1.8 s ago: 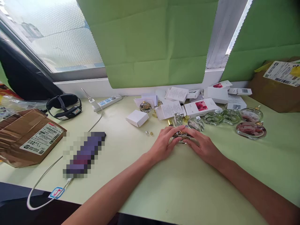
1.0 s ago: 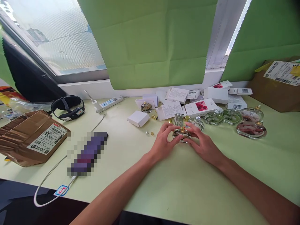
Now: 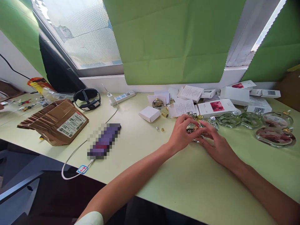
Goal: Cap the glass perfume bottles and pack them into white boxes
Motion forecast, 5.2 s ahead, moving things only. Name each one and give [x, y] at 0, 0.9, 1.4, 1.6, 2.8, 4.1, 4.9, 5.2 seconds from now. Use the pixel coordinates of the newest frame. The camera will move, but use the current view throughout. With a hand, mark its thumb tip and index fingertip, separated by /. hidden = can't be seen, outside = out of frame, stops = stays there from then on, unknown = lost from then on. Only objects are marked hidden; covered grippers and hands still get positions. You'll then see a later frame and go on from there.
oval glass perfume bottle: [194, 131] [198, 138] [195, 135] [195, 136] [194, 135] [197, 132] stops
left hand: [204, 130]/[200, 126] [205, 143]/[199, 130] [205, 136]/[201, 131] [204, 136]/[203, 131] [202, 135]/[206, 133] [179, 117]/[180, 114] [172, 114]/[174, 111] [175, 121]/[178, 118]
right hand: [198, 138]/[199, 121] [204, 139]/[206, 123] [203, 141]/[201, 128] [202, 141]/[201, 128] [202, 142]/[198, 131] [204, 134]/[200, 123] stops

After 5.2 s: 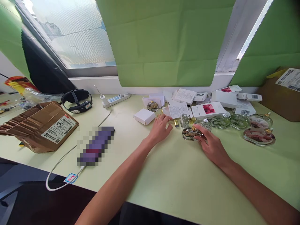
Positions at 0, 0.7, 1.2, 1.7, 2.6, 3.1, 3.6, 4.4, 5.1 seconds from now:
oval glass perfume bottle: [190, 134] [188, 136] [188, 136] [188, 138] [189, 136] [187, 140] stops
gold bottle cap: [176, 123] [177, 123] [180, 122] [189, 130] [190, 132] stops
left hand: [170, 124]/[173, 121] [170, 131]/[181, 126] [180, 125]/[181, 121] [193, 135]/[193, 128] [182, 126]/[182, 119] [163, 120]/[166, 114] [162, 123]/[165, 115] [150, 115]/[143, 108] [154, 117]/[145, 108]
right hand: [198, 137]/[193, 125] [192, 139]/[195, 122] [192, 139]/[194, 123] [190, 143]/[191, 126] [194, 140]/[191, 126] [199, 140]/[203, 123] [223, 123]/[231, 115] [199, 139]/[200, 129] [192, 143]/[189, 131]

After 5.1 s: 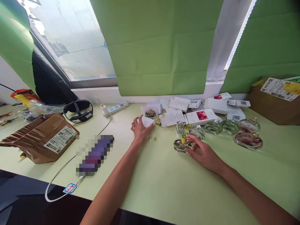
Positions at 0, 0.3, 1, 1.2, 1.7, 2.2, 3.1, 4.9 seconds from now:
white box with green floral picture: [173, 117] [173, 117] [172, 112] [167, 112] [169, 110] [146, 96] [158, 118] [165, 116]
white box with orange floral picture: [217, 105] [217, 105] [217, 105] [217, 105] [217, 105] [217, 105] [196, 97] [214, 106]
left hand: [152, 124]/[143, 116] [152, 124]/[143, 116] [161, 112]/[159, 100] [158, 101]/[154, 90] [159, 96]/[158, 84] [140, 91]/[136, 83] [157, 107]/[161, 104] [172, 110]/[174, 94]
right hand: [187, 149]/[185, 137] [190, 149]/[188, 135] [240, 84]/[245, 80] [219, 87]/[223, 83] [186, 110]/[185, 104] [231, 96]/[235, 93] [194, 91]/[195, 89] [214, 105]/[217, 102]

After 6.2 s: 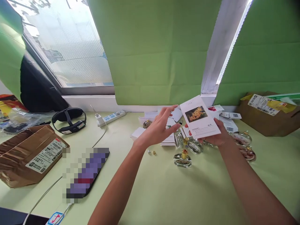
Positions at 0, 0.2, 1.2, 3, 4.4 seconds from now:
white box with orange floral picture: [200, 118] [192, 119] [169, 145] [167, 160] [167, 160]
plain white inner box: [139, 133] [139, 133] [139, 133] [144, 137] [197, 134]
left hand: [179, 125]/[180, 108] [186, 126]/[180, 106] [173, 141]/[173, 113] [152, 138]/[149, 127] [199, 159]/[197, 106]
right hand: [207, 117]/[190, 118] [195, 121]/[186, 116] [188, 170]/[179, 149] [210, 121]/[210, 117] unknown

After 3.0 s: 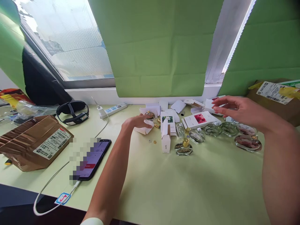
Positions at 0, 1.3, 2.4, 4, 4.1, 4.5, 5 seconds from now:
plain white inner box: [144, 127] [197, 113] [168, 128] [177, 108] [179, 109] [180, 112] [183, 112]
left hand: [153, 128]/[150, 118] [199, 142]/[198, 87] [160, 136]/[165, 131] [182, 126]/[171, 81] [183, 128]/[173, 80] [185, 129]/[174, 81] [183, 126]/[172, 80]

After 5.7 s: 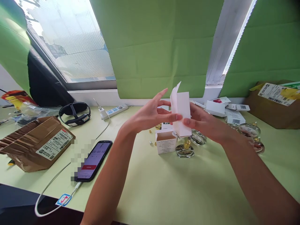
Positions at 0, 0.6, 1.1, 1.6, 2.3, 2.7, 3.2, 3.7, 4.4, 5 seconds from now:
plain white inner box: [181, 113] [176, 103] [176, 103] [177, 103] [178, 111] [176, 117] [165, 123] [160, 122] [158, 125] [158, 128]
right hand: [183, 122]/[175, 100] [177, 126]/[180, 93] [177, 126]/[179, 100] [181, 128]/[185, 91] [184, 117]/[176, 104] [184, 125]/[176, 107] [176, 134]/[167, 121] [168, 132]/[167, 126] [166, 132]/[167, 129] [166, 134]/[162, 125]

